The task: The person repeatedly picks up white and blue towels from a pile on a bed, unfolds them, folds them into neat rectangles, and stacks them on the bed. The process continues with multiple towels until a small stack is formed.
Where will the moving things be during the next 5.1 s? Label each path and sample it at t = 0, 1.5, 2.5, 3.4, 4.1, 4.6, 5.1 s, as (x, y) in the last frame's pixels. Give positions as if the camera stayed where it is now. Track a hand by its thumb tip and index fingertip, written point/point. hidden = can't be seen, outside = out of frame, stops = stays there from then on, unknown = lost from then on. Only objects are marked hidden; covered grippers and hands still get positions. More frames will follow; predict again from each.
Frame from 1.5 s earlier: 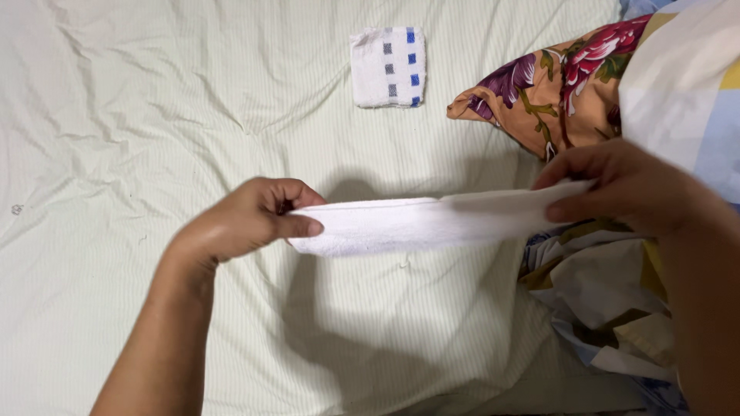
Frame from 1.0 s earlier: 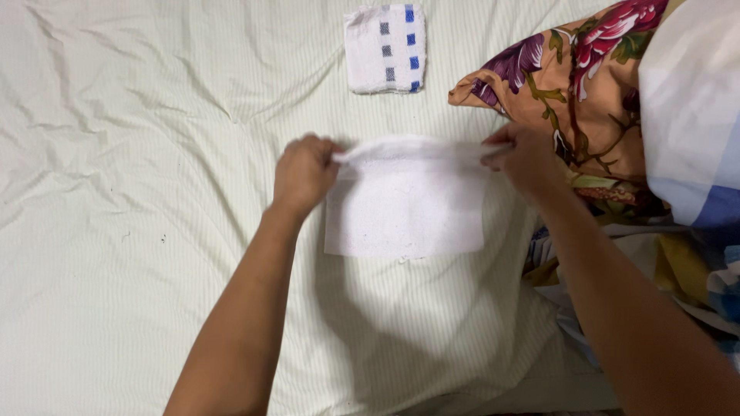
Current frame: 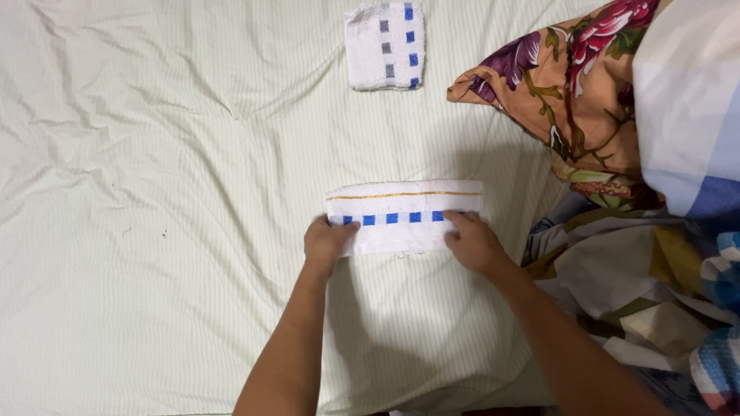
white towel with blue squares: (404, 217) (417, 216) (387, 43) (378, 54) (397, 36) stops
left hand: (355, 224)/(337, 221) (409, 200)/(399, 180) (350, 46)/(365, 34) (419, 96)/(408, 58) outside outside outside
right hand: (445, 233)/(447, 213) (435, 213)/(438, 203) (416, 64)/(409, 39) (405, 90)/(410, 55) outside outside outside

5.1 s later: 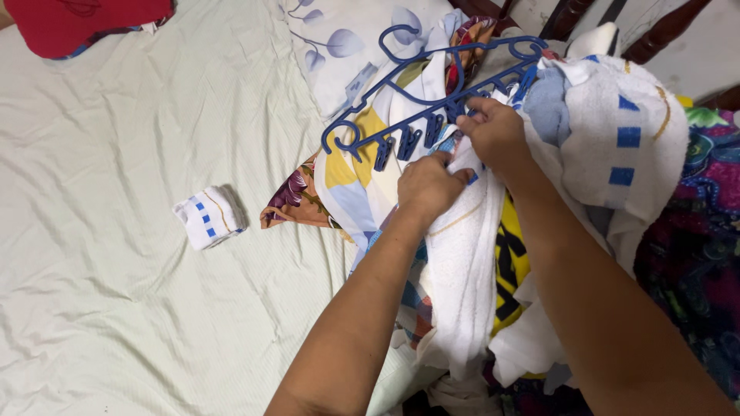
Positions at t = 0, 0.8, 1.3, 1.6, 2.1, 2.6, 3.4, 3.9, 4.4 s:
white towel with blue squares: (462, 260) (447, 247) (447, 267) (432, 263) (319, 247) (207, 256) (256, 333) (286, 325) (295, 328)
blue plastic clip hanger: (430, 95) (410, 99) (413, 105) (432, 109) (451, 98) (451, 98) (451, 98) hidden hidden
left hand: (470, 176)/(449, 161) (434, 178)/(440, 165) (455, 198)/(453, 185) (429, 205)/(428, 195) (264, 217)/(271, 203) (103, 237)/(97, 235) (222, 399)/(227, 390) (234, 334)/(232, 327) (252, 335)/(249, 324)
right hand: (461, 123)/(469, 105) (475, 88)/(474, 92) (491, 84)/(489, 88) (501, 75)/(496, 88) (355, 217)/(348, 199) (248, 173)/(247, 162) (313, 319)/(315, 308) (291, 272)/(294, 267) (297, 276)/(298, 272)

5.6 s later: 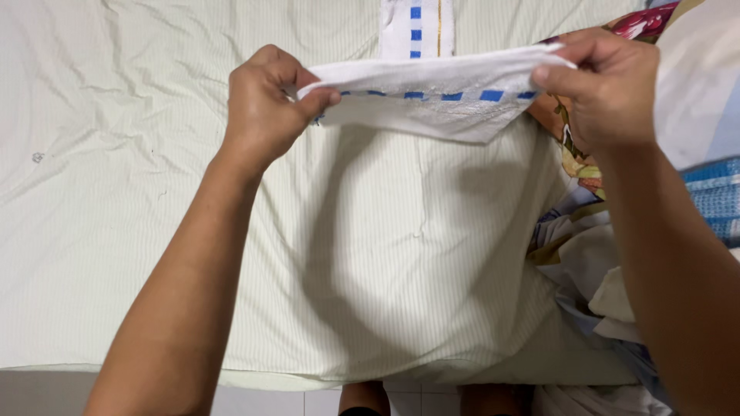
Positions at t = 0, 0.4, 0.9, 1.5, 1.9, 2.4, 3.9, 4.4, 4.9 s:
white towel with blue squares: (430, 92) (402, 203) (403, 190) (398, 182) (405, 148) (410, 187) (423, 67) (423, 50) (413, 55)
left hand: (333, 97)/(312, 94) (333, 250)/(335, 238) (341, 173)/(335, 173) (366, 149)/(357, 144) (440, 217)/(452, 208) (416, 199)/(426, 179) (395, 91)/(388, 36) (395, 77)/(398, 28) (424, 65)/(422, 41)
right hand: (543, 71)/(547, 68) (478, 245)/(471, 230) (466, 167)/(467, 166) (425, 176)/(435, 139) (427, 142)/(420, 120) (457, 167)/(424, 187) (453, 98)/(450, 67) (445, 77)/(443, 38) (436, 82)/(443, 55)

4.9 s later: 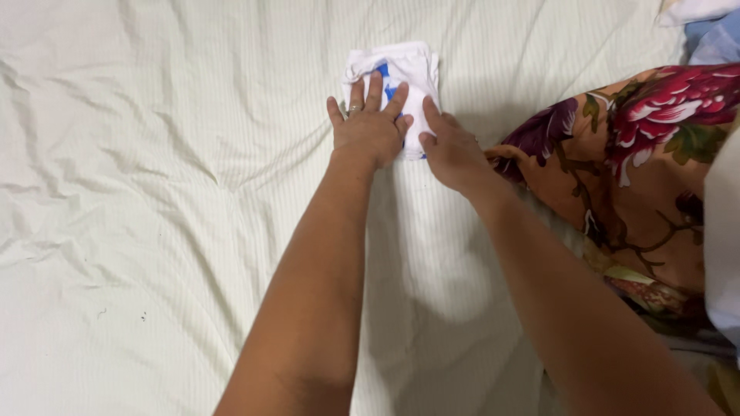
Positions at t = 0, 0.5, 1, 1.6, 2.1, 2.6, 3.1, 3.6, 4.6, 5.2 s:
left hand: (406, 117)/(403, 85) (414, 125)/(409, 105) outside unknown
right hand: (423, 134)/(430, 99) (441, 142)/(444, 116) outside unknown

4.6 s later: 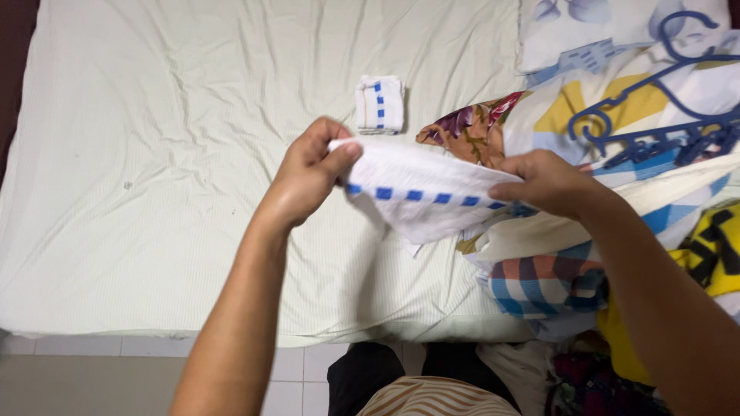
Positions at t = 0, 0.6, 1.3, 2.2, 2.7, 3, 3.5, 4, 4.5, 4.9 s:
white towel with blue squares: (425, 191) (369, 215) (365, 216) (373, 246) (370, 203) (373, 202) (369, 203) (369, 205) (370, 165) (370, 196)
left hand: (356, 146)/(352, 148) (298, 142)/(301, 141) (323, 169)/(327, 167) (336, 211)/(324, 211) (333, 169)/(320, 161) (337, 213)/(325, 211) (328, 220)/(318, 226) (332, 205)/(320, 205) (320, 150)/(319, 153) (334, 208)/(330, 205)
right hand: (493, 196)/(488, 183) (437, 156)/(433, 148) (414, 168)/(412, 158) (408, 210)/(418, 192) (410, 172)/(419, 166) (411, 219)/(427, 206) (412, 228)/(421, 222) (408, 211)/(417, 210) (421, 154)/(423, 158) (409, 203)/(415, 206)

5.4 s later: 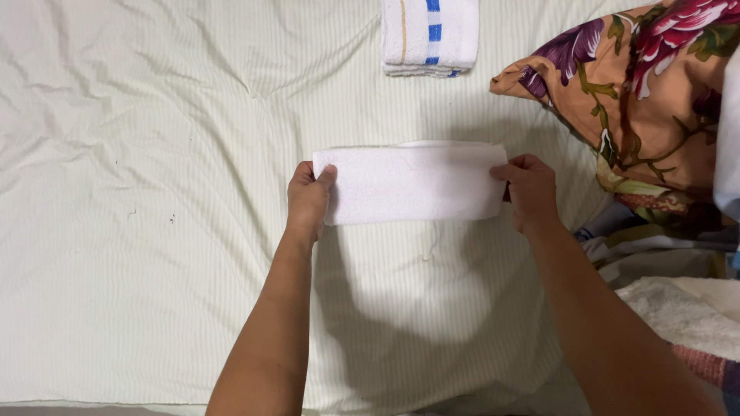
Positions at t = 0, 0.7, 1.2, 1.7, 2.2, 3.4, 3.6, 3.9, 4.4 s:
white towel with blue squares: (410, 183) (424, 183) (450, 182) (447, 149) (454, 16) (431, 30) (421, 35) (426, 29) (445, 0)
left hand: (330, 166)/(331, 170) (394, 190)/(389, 179) (419, 176)/(395, 164) (438, 145)/(422, 133) (411, 38)/outside (425, 52)/(427, 11) (424, 47)/(420, 10) (425, 40)/(421, 10) (599, 1)/outside
right hand: (492, 167)/(500, 168) (428, 167)/(406, 169) (472, 184)/(468, 170) (493, 173)/(480, 178) (492, 21)/outside (454, 66)/(457, 16) (456, 67)/(449, 12) (461, 62)/(465, 12) (676, 14)/outside

